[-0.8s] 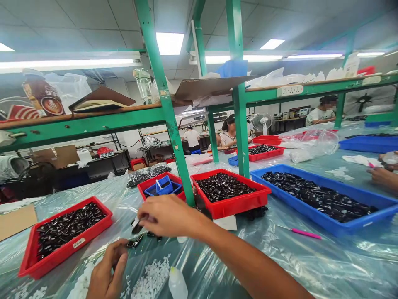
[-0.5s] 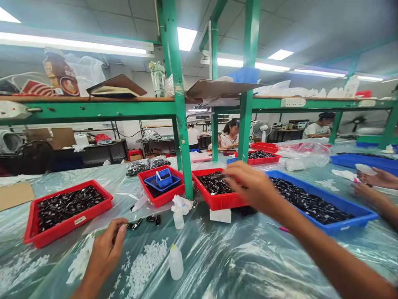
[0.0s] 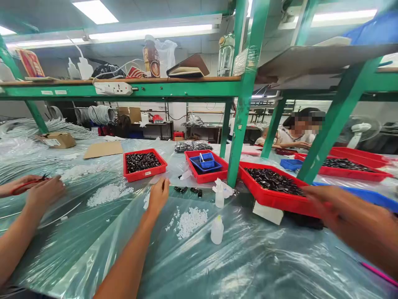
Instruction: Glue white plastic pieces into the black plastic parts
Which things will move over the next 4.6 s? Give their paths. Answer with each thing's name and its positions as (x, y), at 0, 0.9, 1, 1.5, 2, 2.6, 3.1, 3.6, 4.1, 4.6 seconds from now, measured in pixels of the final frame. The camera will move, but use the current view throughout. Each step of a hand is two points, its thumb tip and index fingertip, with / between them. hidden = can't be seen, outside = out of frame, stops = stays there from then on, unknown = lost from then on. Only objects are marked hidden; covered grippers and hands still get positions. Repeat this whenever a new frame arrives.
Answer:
translucent glue bottle with white nozzle: (220, 197) (222, 201) (223, 203) (229, 200) (236, 197) (239, 200) (239, 203) (242, 210) (244, 211) (244, 213)
small black plastic part: (180, 192) (177, 193) (177, 193) (179, 187) (194, 187) (204, 194) (208, 202) (212, 204) stops
left hand: (169, 180)/(170, 186) (177, 194)/(178, 192) (176, 194)/(179, 190) (184, 186)/(184, 186) (195, 184)/(193, 182) (207, 196)/(208, 193) (213, 203)/(217, 199) (214, 205)/(219, 201) (215, 205)/(220, 202) (217, 207)/(221, 202)
right hand: (294, 200)/(281, 192) (221, 205)/(221, 197) (222, 208)/(221, 199) (227, 203)/(227, 194) (236, 199)/(231, 194) (240, 202)/(236, 195) (238, 205)/(237, 195) (242, 217)/(243, 198) (244, 217)/(244, 199) (246, 217)/(244, 203)

